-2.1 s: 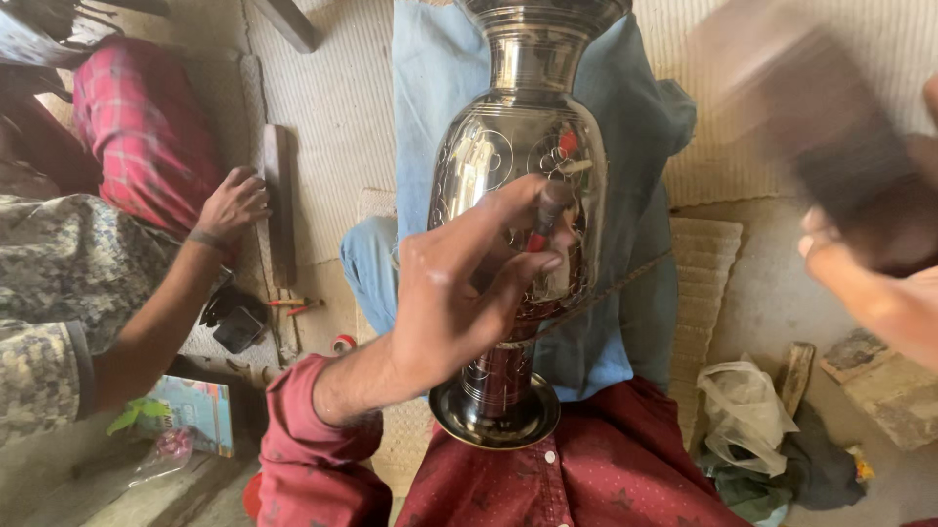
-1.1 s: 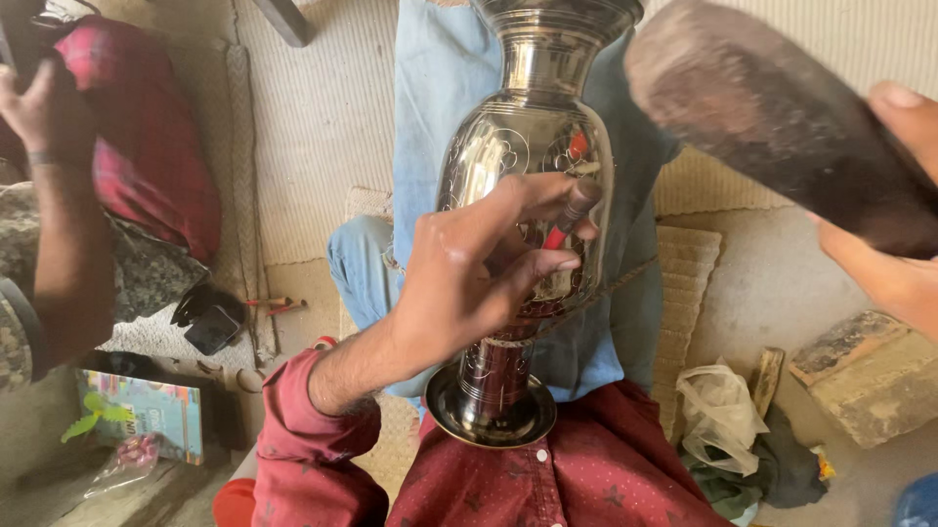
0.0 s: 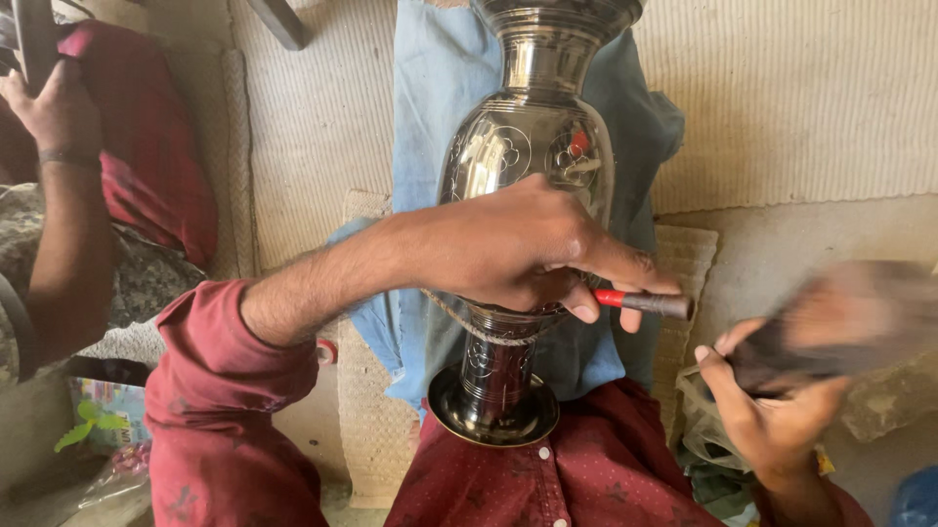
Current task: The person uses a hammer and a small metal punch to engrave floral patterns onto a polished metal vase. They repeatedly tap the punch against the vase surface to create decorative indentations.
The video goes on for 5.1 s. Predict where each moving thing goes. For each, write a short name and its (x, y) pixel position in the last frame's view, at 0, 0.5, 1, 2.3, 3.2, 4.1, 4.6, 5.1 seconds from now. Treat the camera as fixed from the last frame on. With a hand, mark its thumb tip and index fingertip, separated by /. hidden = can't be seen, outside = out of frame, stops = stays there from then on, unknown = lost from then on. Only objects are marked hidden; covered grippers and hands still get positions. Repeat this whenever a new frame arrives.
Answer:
metal punch with red band: (633, 302) (632, 342) (632, 246) (545, 217) (619, 252) (641, 324) (640, 342) (616, 247)
dark wooden mallet stick: (828, 329) (773, 397) (804, 327) (900, 89) (915, 175) (776, 352) (785, 372) (906, 328)
left hand: (597, 326)/(690, 288) (588, 347)/(683, 359) (602, 286)/(687, 221) (551, 251)/(541, 168) (597, 286)/(647, 207) (595, 334)/(700, 322) (606, 334)/(707, 336) (592, 282)/(646, 203)
right hand: (716, 345)/(787, 315) (715, 358)/(767, 364) (729, 340)/(829, 318) (841, 237)/(818, 157) (823, 295)/(846, 281) (771, 357)/(821, 339) (750, 363)/(836, 361) (840, 293)/(914, 278)

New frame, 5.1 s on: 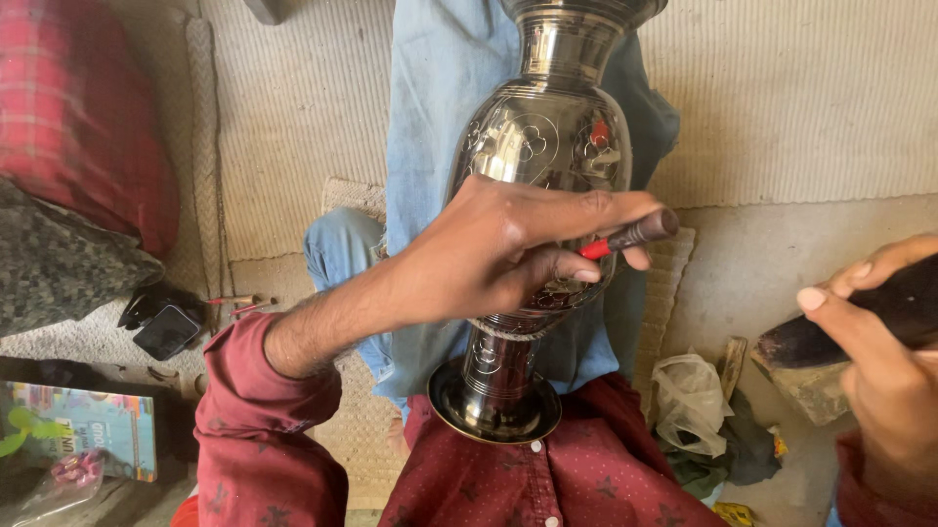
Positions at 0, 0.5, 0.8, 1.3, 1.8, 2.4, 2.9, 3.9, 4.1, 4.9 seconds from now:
metal punch with red band: (621, 239) (581, 212) (538, 213) (515, 253) (537, 222) (509, 229) (517, 238) (543, 227) (589, 232) (643, 324)
dark wooden mallet stick: (865, 319) (843, 127) (742, 148) (694, 175) (738, 101) (740, 135) (711, 172) (731, 137) (785, 170) (804, 352)
left hand: (593, 274)/(656, 195) (553, 249)/(582, 164) (543, 247)/(535, 170) (533, 257)/(482, 214) (550, 241)/(525, 183) (531, 245)/(503, 199) (534, 246)/(514, 200) (558, 234)/(541, 181) (580, 253)/(595, 197) (591, 317)/(692, 323)
right hand: (807, 287)/(873, 274) (809, 254)/(826, 194) (835, 215)/(791, 132) (843, 188)/(748, 111) (881, 196)/(799, 120) (848, 216)/(804, 155) (814, 225)/(782, 179) (825, 238)/(822, 214) (837, 256)/(847, 239) (740, 337)/(805, 362)

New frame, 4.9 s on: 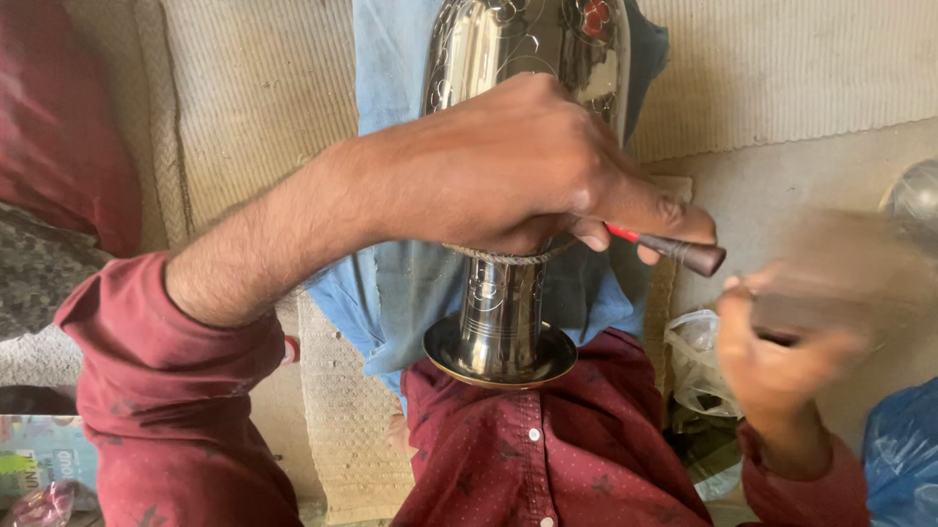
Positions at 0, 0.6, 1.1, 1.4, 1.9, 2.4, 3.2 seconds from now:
metal punch with red band: (660, 244) (704, 169) (662, 246) (651, 264) (688, 204) (557, 136) (663, 215)
dark wooden mallet stick: (828, 281) (787, 398) (795, 362) (763, 294) (784, 222) (823, 255) (887, 310)
left hand: (599, 250)/(716, 231) (632, 207)/(736, 142) (617, 253)/(725, 255) (613, 262)/(718, 271) (617, 183)/(721, 163) (554, 162)/(545, 103) (572, 216)/(680, 186)
right hand: (753, 281)/(834, 285) (653, 317)/(703, 317) (697, 313)/(831, 324) (718, 283)/(793, 302) (707, 281)/(816, 268) (841, 241)/(859, 212) (829, 281)/(844, 272)

